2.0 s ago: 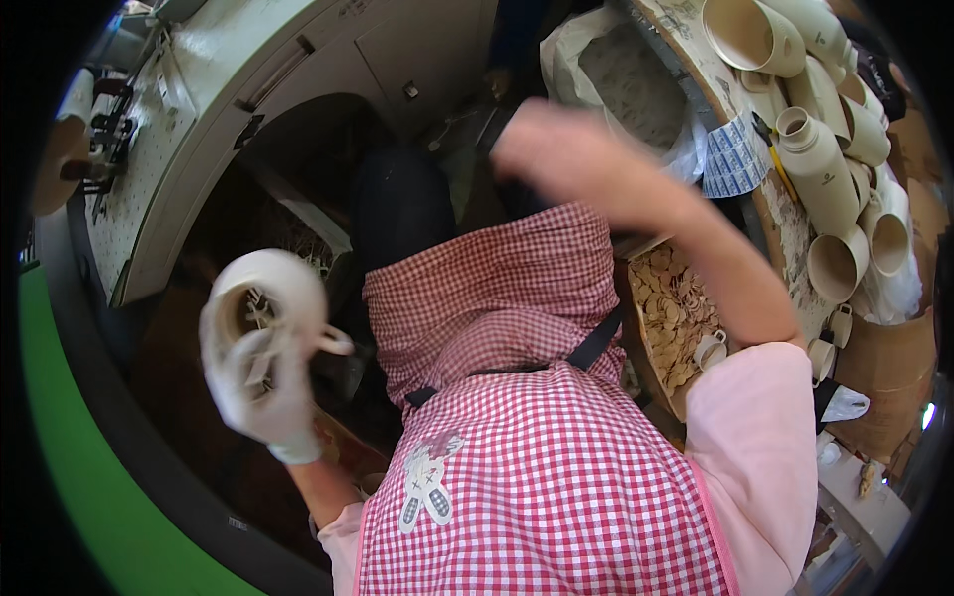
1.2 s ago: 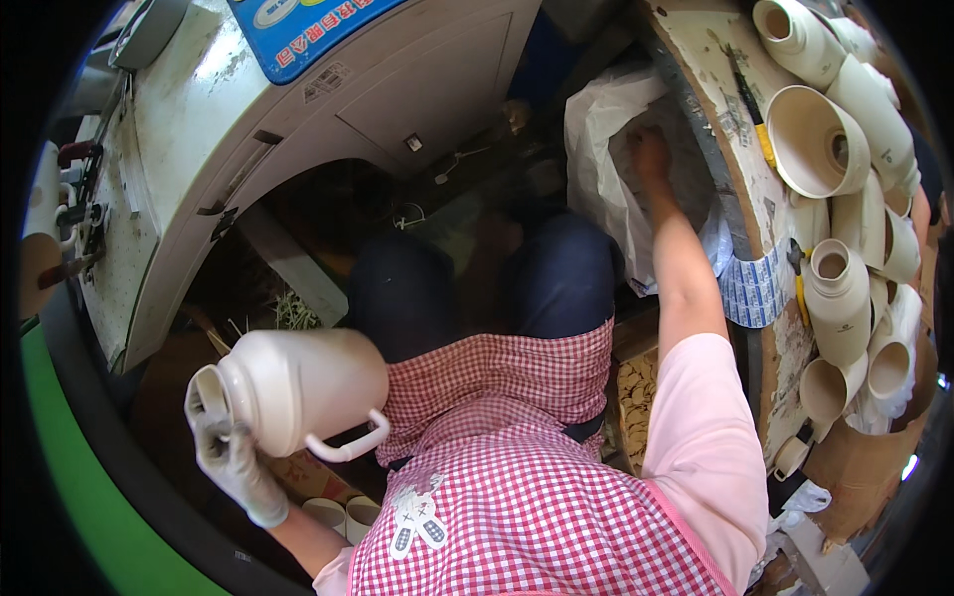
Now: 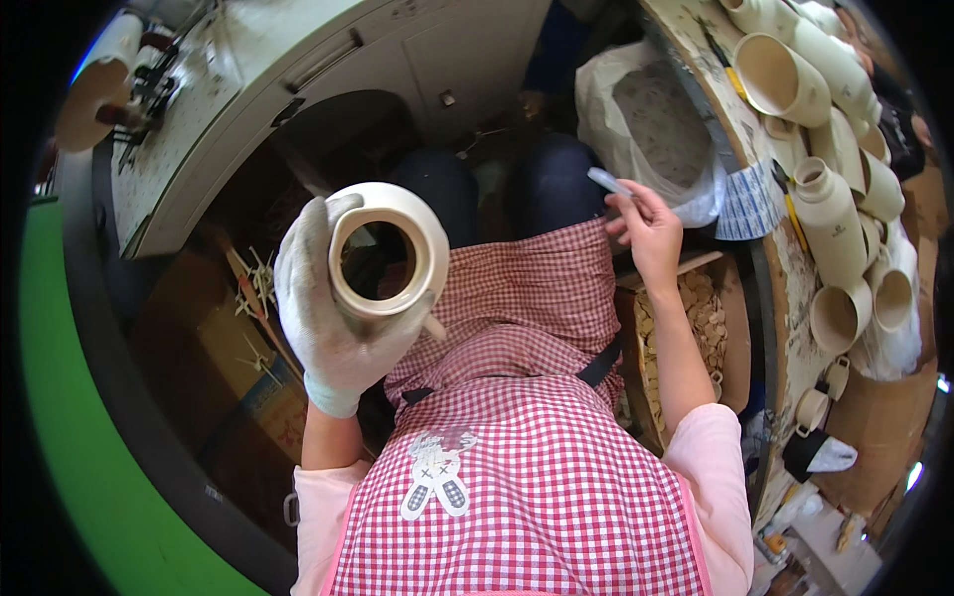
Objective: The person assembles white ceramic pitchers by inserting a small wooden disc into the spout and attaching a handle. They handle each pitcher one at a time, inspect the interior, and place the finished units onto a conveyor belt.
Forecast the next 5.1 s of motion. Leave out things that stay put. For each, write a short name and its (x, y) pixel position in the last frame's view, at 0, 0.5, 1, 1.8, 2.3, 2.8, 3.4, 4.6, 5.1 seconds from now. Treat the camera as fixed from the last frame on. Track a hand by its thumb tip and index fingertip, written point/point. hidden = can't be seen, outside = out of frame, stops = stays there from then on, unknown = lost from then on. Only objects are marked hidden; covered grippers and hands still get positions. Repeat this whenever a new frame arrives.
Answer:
cream pitcher with handle: (385, 253) (389, 248) (384, 252) (482, 228) (374, 245) (397, 254) (409, 219) (457, 204) (479, 212)
cream pitcher with handle: (98, 89) (98, 89) (98, 89) (98, 89) (98, 89) hidden outside hidden hidden
translucent silicone ring: (610, 182) (412, 233) hidden hidden hidden hidden hidden hidden hidden
left hand: (418, 283)/(314, 196) (445, 289)/(348, 199) (455, 310)/(385, 215) (403, 242)/(361, 210) (332, 308)/(344, 260) (342, 306)/(357, 259) (344, 265)/(353, 227) (413, 263)/(416, 236) (431, 259)/(449, 237)
right hand: (621, 196)/(616, 189) (467, 276)/(396, 237) (428, 300)/(407, 273) (576, 143)/(566, 146) (156, 65)/(212, 14) unknown

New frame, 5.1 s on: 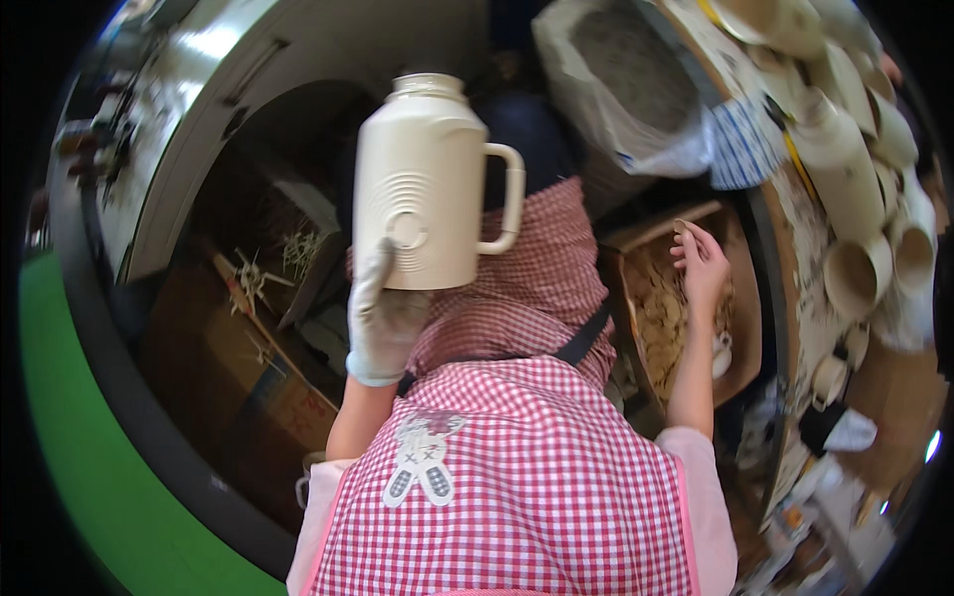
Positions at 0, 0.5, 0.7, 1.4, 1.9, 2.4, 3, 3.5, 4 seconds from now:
cream pitcher with handle: (422, 186) (397, 179) (403, 177) (408, 180) (417, 186) (405, 182) (378, 188) (354, 184) (365, 192)
small tan disc: (681, 226) (428, 229) (451, 231) (435, 238) (446, 244) (423, 235) (399, 242) (342, 237) (370, 199)
left hand: (374, 243)/(397, 216) (405, 253)/(412, 216) (412, 250)/(416, 219) (422, 246)/(416, 220) (426, 252)/(414, 222) (406, 244)/(404, 217) (408, 252)/(373, 210) (347, 245)/(342, 218) (338, 228)/(363, 198)
right hand: (679, 234)/(676, 225) (435, 231)/(432, 212) (455, 232)/(459, 222) (442, 232)/(445, 244) (451, 229)/(463, 254) (422, 221)/(461, 221) (413, 241)/(447, 214) outside (491, 137)/(466, 131)

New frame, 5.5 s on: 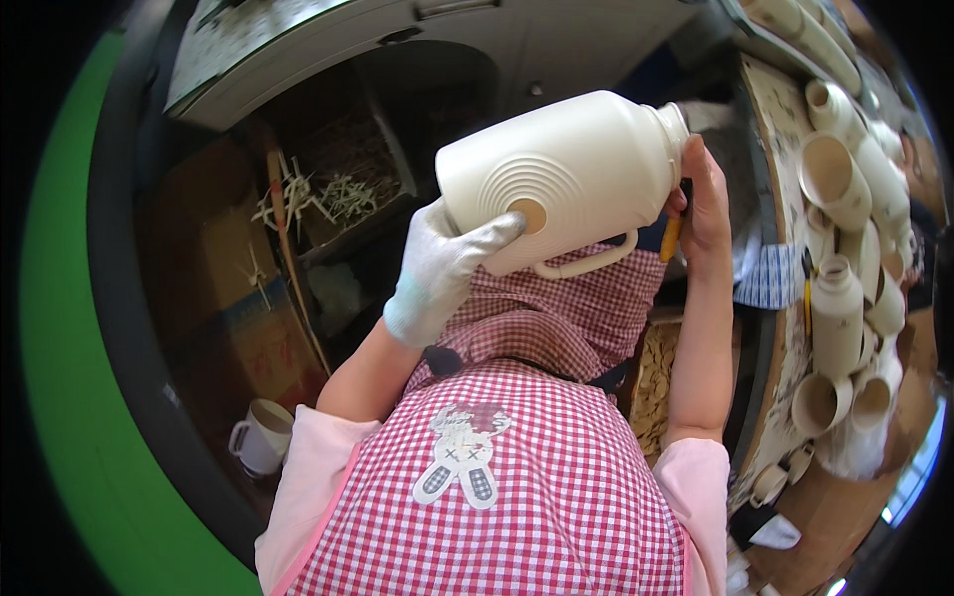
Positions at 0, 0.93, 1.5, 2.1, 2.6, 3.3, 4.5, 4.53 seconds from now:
cream pitcher with handle: (559, 182) hidden outside hidden hidden hidden hidden hidden
cream pitcher with handle: (264, 437) hidden hidden hidden (260, 439) (479, 208) (524, 233) (514, 234)
knife with yellow and black handle: (675, 221) (652, 92) (670, 178) (705, 269) (676, 285) hidden (561, 256) (555, 251)
small white plastic sprue: hidden hidden hidden hidden hidden (481, 74) (468, 298) (479, 305)
right hand: (698, 135)/(659, 129) (670, 29)/(627, 34) (690, 124)/(658, 123) (727, 210)/(707, 195) (704, 227)/(682, 203) (576, 175)/(525, 176) (590, 280)/(606, 255) (585, 276)/(601, 256)

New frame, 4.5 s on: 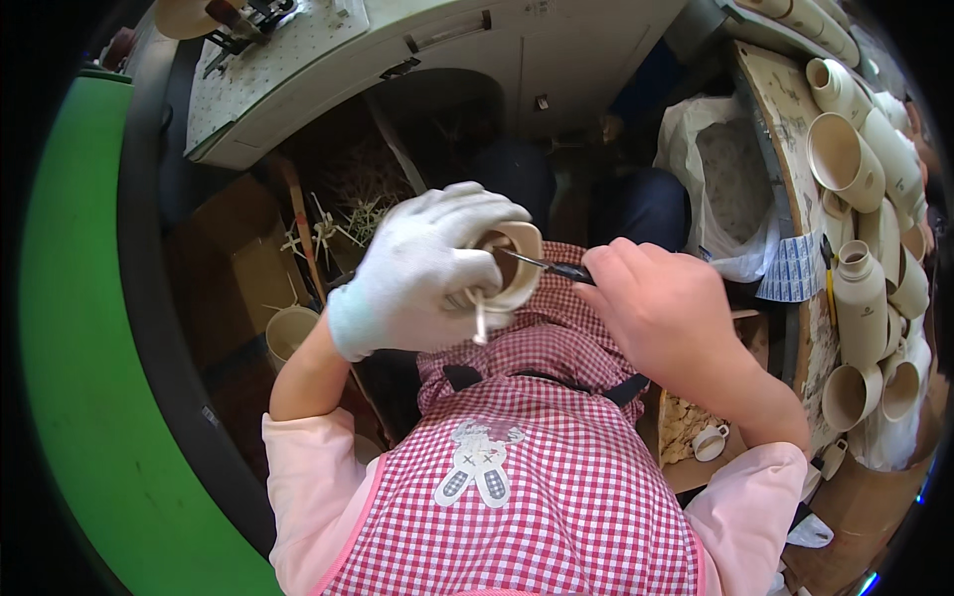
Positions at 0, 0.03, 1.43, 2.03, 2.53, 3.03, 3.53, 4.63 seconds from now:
cream pitcher with handle: (484, 265) (483, 264) (294, 208) (478, 215) (506, 252) (496, 256) (511, 181) (480, 201)
knife with yellow and black handle: (566, 270) (562, 265) (795, 134) stops
left hand: (500, 317)/(491, 285) (507, 320)/(497, 290) (243, 212)/(206, 212) (511, 281)/(422, 139) (541, 313)/(512, 196) (540, 321)/(526, 213) (401, 237)/(416, 206) (409, 244)/(434, 211)
right hand: (595, 291)/(607, 266) (591, 288)/(604, 267) (723, 158)/(729, 158) (678, 164)/(669, 133) (535, 321)/(503, 279) (546, 315)/(533, 291) (628, 113)/(613, 124) unknown

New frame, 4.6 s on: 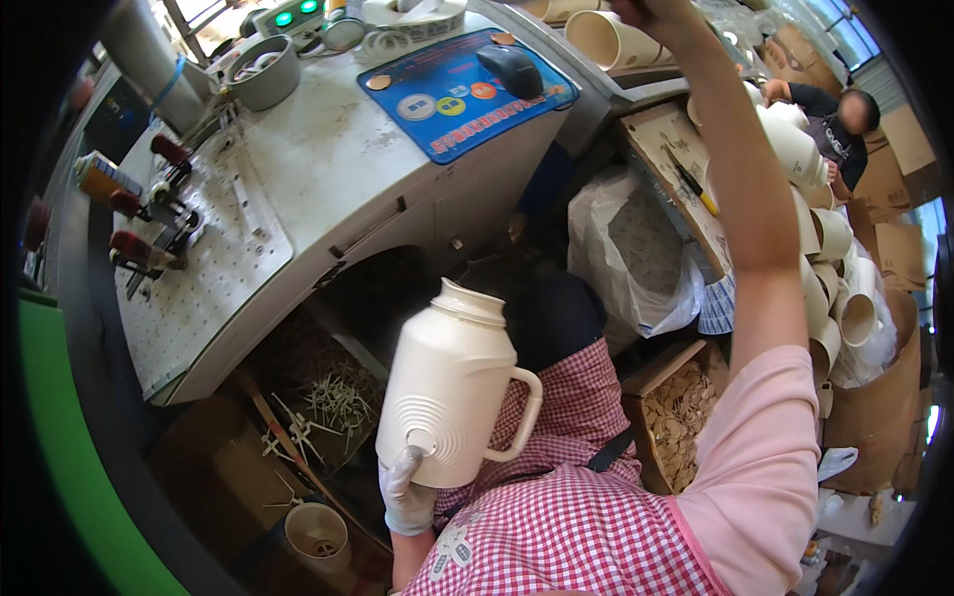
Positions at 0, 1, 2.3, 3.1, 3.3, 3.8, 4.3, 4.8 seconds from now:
cream pitcher with handle: (450, 387) (465, 329) (530, 365) (525, 363) (520, 363) (522, 366) (521, 364) (526, 358)
knife with yellow and black handle: (692, 182) (692, 182) (692, 182) (692, 182) (692, 182) (692, 182) (692, 182) (674, 152)
small tan disc: hidden hidden hidden (549, 406) (545, 406) (536, 406) (516, 397) (517, 369)
left hand: (411, 453)/(410, 404) (432, 382)/(415, 349) (508, 421)/(503, 386) (525, 419)/(522, 394) (525, 418)/(520, 396) (527, 414)/(513, 394) (529, 407)/(507, 381) (518, 384)/(512, 363)
right hand: outside (628, 37)/(637, 35) (670, 383)/(677, 374) (561, 406)/(559, 405) (551, 406)/(555, 407) (541, 397)/(573, 395) (537, 398)/(557, 380) (668, 151)/(661, 144)

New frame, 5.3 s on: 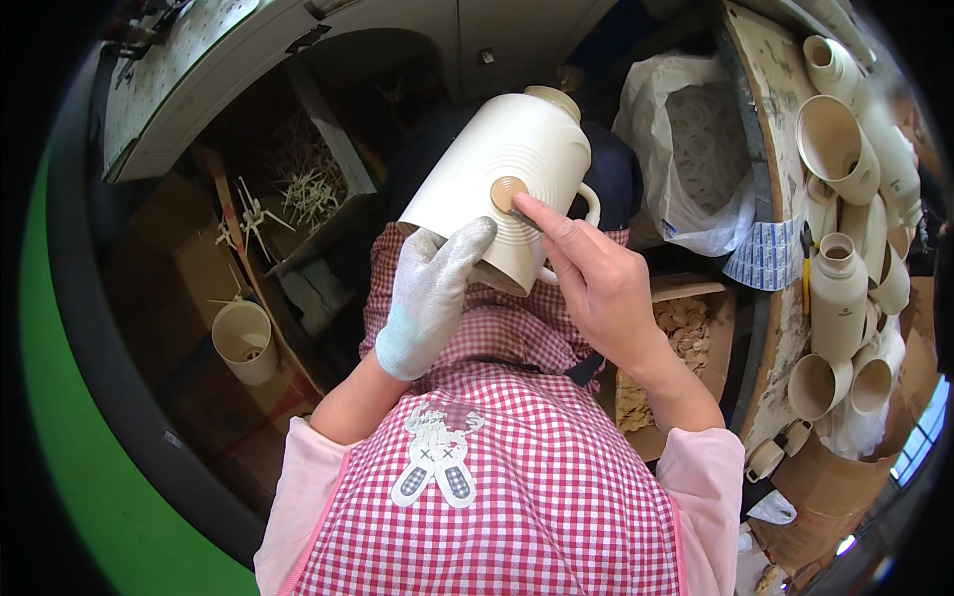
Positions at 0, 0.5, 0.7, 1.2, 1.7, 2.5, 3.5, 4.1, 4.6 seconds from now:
cream pitcher with handle: (499, 186) (492, 190) (498, 188) (494, 200) (499, 191) (491, 154) hidden hidden hidden
cream pitcher with handle: (243, 341) (243, 341) (243, 341) (243, 341) (243, 341) (243, 341) (243, 341) (243, 341) (359, 253)
knife with yellow and black handle: hidden hidden hidden hidden (639, 374) (632, 212) (553, 154) (601, 280) (502, 268)
small tan disc: (508, 194) (513, 197) (518, 198) (510, 192) (520, 189) (432, 211) hidden hidden hidden
left hand: (482, 222)/(493, 200) (494, 230)/(500, 210) (498, 224)/(507, 218) (484, 221)/(496, 207) (501, 214)/(506, 202) (382, 195)/(408, 180) unknown
right hand: (548, 244)/(525, 198) (557, 253)/(527, 205) (568, 261)/(525, 200) (543, 243)/(514, 198) (563, 257)/(519, 190) (664, 112)/(630, 88) (570, 122)/(544, 120) (647, 212)/(609, 189) (548, 171)/(490, 177)

